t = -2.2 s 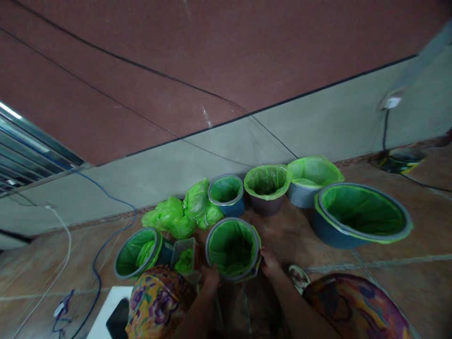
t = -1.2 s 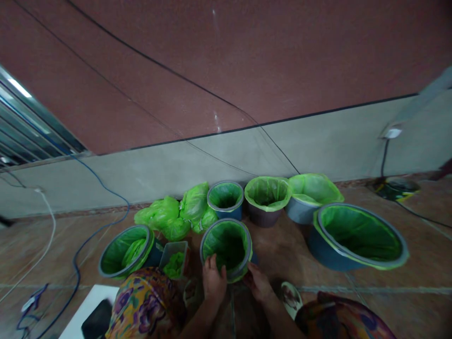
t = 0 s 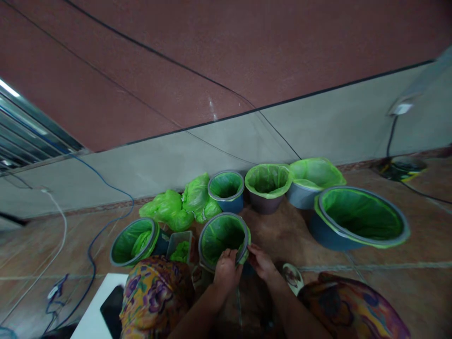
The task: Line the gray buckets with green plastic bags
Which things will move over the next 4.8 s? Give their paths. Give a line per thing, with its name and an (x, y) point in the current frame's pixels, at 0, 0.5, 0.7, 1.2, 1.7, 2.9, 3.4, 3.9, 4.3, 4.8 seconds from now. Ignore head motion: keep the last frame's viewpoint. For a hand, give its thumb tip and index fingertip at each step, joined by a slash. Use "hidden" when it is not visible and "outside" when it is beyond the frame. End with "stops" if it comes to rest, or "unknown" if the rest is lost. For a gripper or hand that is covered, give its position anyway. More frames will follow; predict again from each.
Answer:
left hand: (239, 265)/(238, 253) (237, 269)/(239, 262) (234, 271)/(238, 263) (220, 265)/(227, 262) (218, 271)/(221, 263) (219, 268)/(227, 266) (236, 259)/(237, 254) (236, 274)/(240, 272) (223, 269)/(228, 269) (231, 260)/(232, 242)
right hand: (246, 246)/(247, 246) (248, 244)/(249, 246) (249, 241)/(248, 242) (246, 244)/(246, 246) (247, 246)/(248, 247) (246, 243)/(248, 246) (241, 252)/(240, 251) (250, 242)/(249, 244) (245, 247)/(247, 247) (237, 258)/(237, 256)

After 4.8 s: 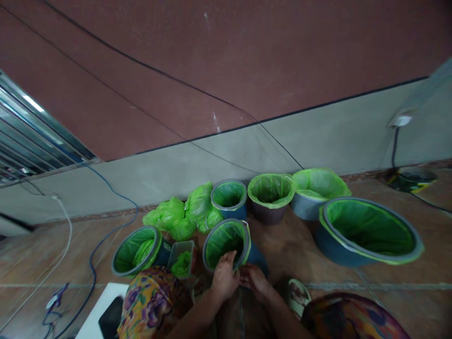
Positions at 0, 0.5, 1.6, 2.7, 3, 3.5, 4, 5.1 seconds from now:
blue-gray bucket with green liner and gray rim: (230, 250) (231, 250) (226, 260) (228, 260) (232, 251) (233, 251) (235, 252) (236, 256)
left hand: (234, 272)/(235, 253) (231, 279)/(238, 271) (244, 275)/(245, 267) (241, 290)/(243, 285) (237, 281)/(240, 275) (252, 273)/(252, 267) (251, 274)/(253, 268) (223, 263)/(220, 253)
right hand: (239, 271)/(239, 269) (250, 254)/(252, 258) (249, 253)/(249, 258) unknown

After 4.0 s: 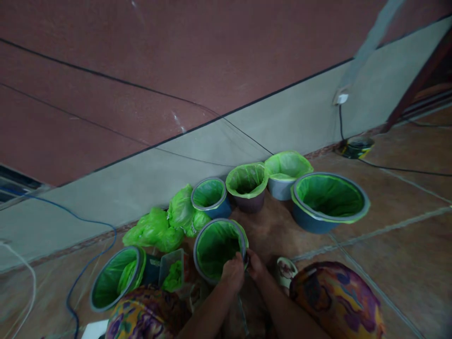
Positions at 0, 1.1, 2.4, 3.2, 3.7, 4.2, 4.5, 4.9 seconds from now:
left hand: (239, 269)/(241, 261) (211, 266)/(207, 256) (201, 262)/(194, 260) (194, 260)/(193, 256) (193, 257)/(194, 252) (194, 256)/(194, 249) (193, 255)/(194, 249) (198, 263)/(189, 260)

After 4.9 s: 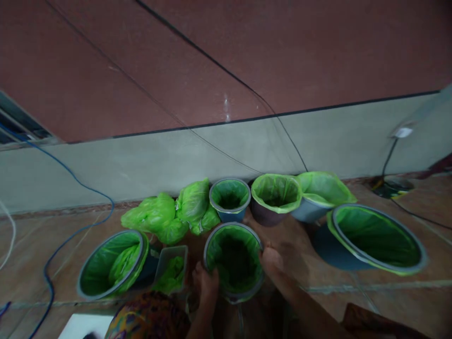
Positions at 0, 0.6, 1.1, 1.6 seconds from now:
left hand: (212, 270)/(201, 263) (211, 253)/(208, 251) (209, 256)/(206, 252) (207, 255)/(208, 250)

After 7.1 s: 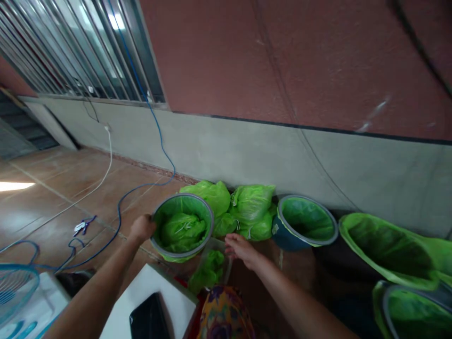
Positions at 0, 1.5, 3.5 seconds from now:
gray plastic rim ring: (182, 224) (437, 304) outside
right hand: (223, 238)/(224, 239) outside unknown

